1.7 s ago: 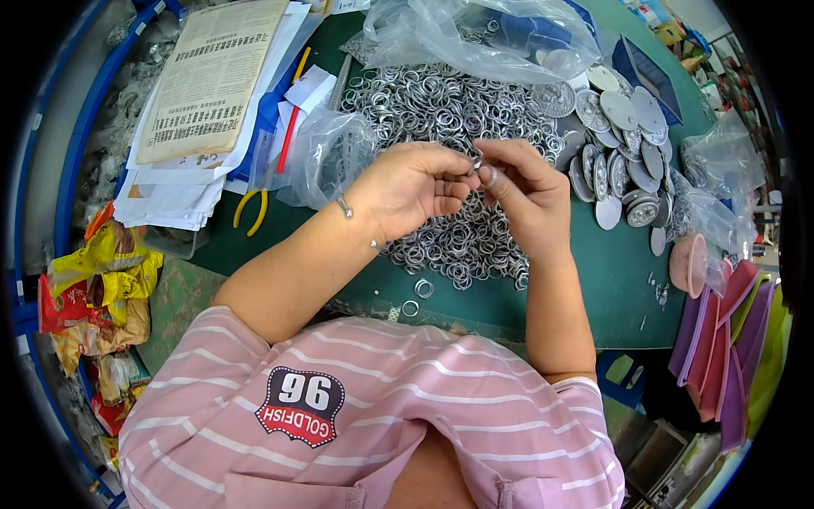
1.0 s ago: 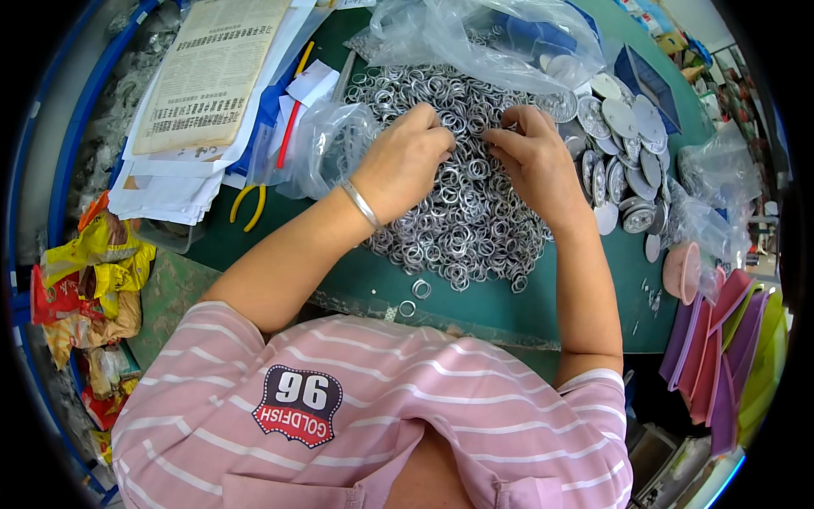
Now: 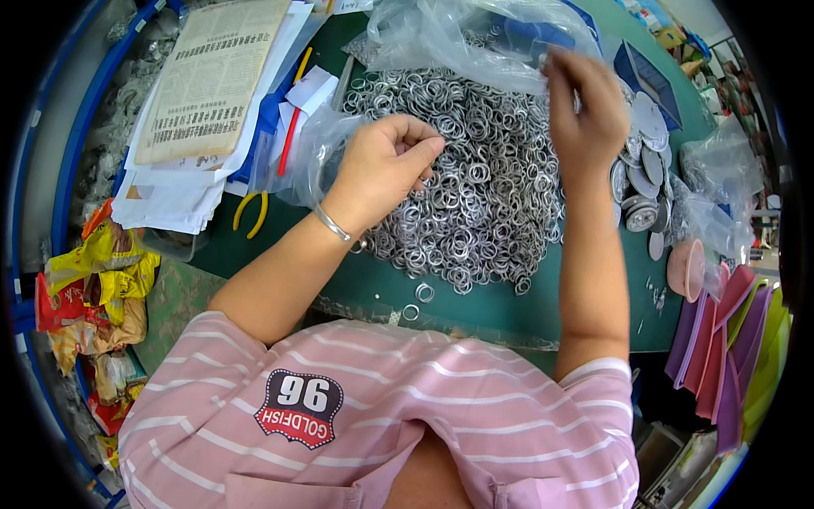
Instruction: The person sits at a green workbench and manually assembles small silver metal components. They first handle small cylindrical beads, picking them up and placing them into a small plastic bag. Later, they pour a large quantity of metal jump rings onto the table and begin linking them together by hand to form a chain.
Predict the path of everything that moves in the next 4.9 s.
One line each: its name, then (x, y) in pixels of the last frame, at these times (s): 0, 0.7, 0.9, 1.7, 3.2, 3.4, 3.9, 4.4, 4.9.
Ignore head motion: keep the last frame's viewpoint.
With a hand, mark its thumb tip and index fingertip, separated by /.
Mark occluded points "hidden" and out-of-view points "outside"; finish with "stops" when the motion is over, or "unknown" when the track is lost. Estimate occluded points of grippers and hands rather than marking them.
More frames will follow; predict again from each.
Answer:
silver metal ring: hidden hidden hidden hidden hidden hidden (455, 178) (492, 143) hidden
silver metal ring: hidden hidden hidden hidden hidden (490, 171) (474, 194) (494, 147) hidden
left hand: (441, 145)/(440, 148) (458, 165)/(457, 159) (455, 165)/(459, 166) (434, 161)/(436, 147) (446, 174)/(441, 162) (445, 179)/(441, 167) (440, 171)/(446, 177) (433, 158)/(438, 163) (443, 166)/(443, 156)
right hand: (549, 71)/(547, 54) (494, 149)/(486, 138) (482, 159)/(475, 148) (541, 53)/(535, 39) (485, 183)/(481, 169) (492, 173)/(489, 161) (471, 185)/(460, 158) (501, 139)/(490, 117) (464, 159)/(466, 149)

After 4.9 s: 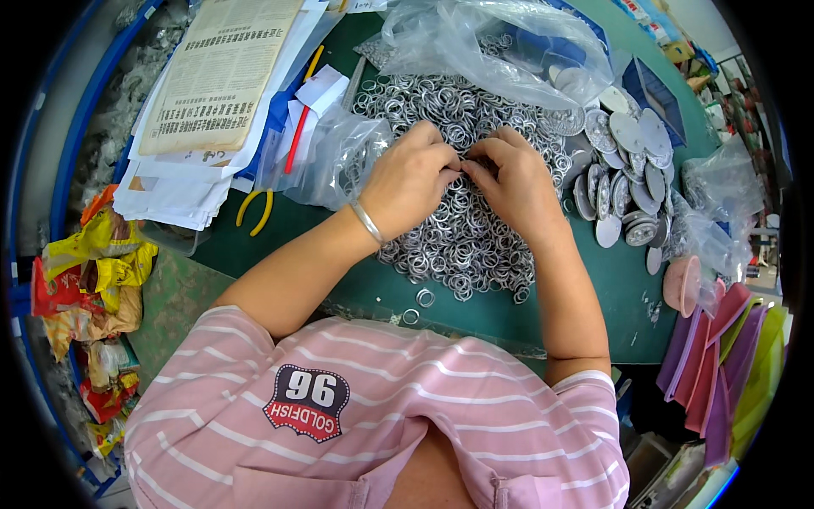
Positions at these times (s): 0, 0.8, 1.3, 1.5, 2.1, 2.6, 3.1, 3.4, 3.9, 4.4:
left hand: (453, 173)/(454, 163) (450, 177)/(460, 185) (437, 162)/(436, 147) (444, 156)/(438, 146) (459, 170)/(464, 166) (435, 144)/(436, 137) (438, 151)/(433, 143) (446, 169)/(441, 165) (439, 168)/(439, 142) (445, 166)/(436, 131)
right hand: (474, 168)/(477, 158) (471, 183)/(461, 168) (532, 106)/(525, 89) (473, 160)/(465, 151) (493, 183)/(486, 159) (560, 69)/(560, 49) (460, 150)/(462, 135) (478, 160)/(483, 150) (468, 154)/(456, 139) (489, 161)/(486, 148)

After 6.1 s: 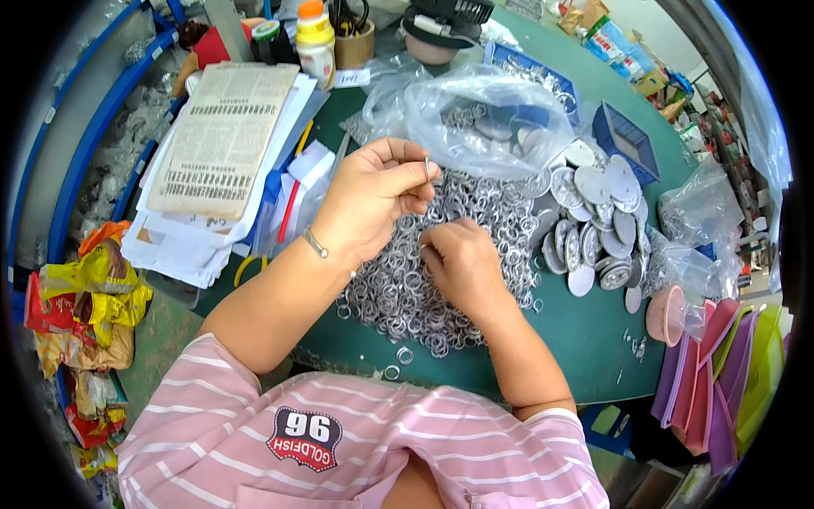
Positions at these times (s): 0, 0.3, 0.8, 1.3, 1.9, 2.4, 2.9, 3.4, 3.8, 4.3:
silver metal ring: hidden hidden (495, 245) (472, 273) (483, 260) hidden hidden hidden hidden hidden
silver metal ring: hidden hidden hidden (453, 260) (480, 257) hidden hidden hidden hidden hidden
silver metal ring: hidden hidden hidden hidden hidden hidden (455, 267) (442, 280) (443, 282) (447, 275)
left hand: (426, 164)/(425, 156) (501, 94)/(500, 92) (513, 165)/(514, 152) (450, 269)/(450, 252) (393, 246)/(400, 236) (398, 254)/(407, 240) (422, 262)/(423, 256) (423, 269)/(433, 270) (425, 268)/(434, 271) (434, 281)/(435, 275)
right hand: (431, 250)/(432, 245) (457, 253)/(454, 237) (489, 250)/(506, 226) (465, 273)/(468, 262) (482, 254)/(483, 240) (451, 234)/(446, 223) (457, 264)/(457, 250) (449, 277)/(450, 265) (448, 279)/(450, 268) (448, 276)/(444, 267)

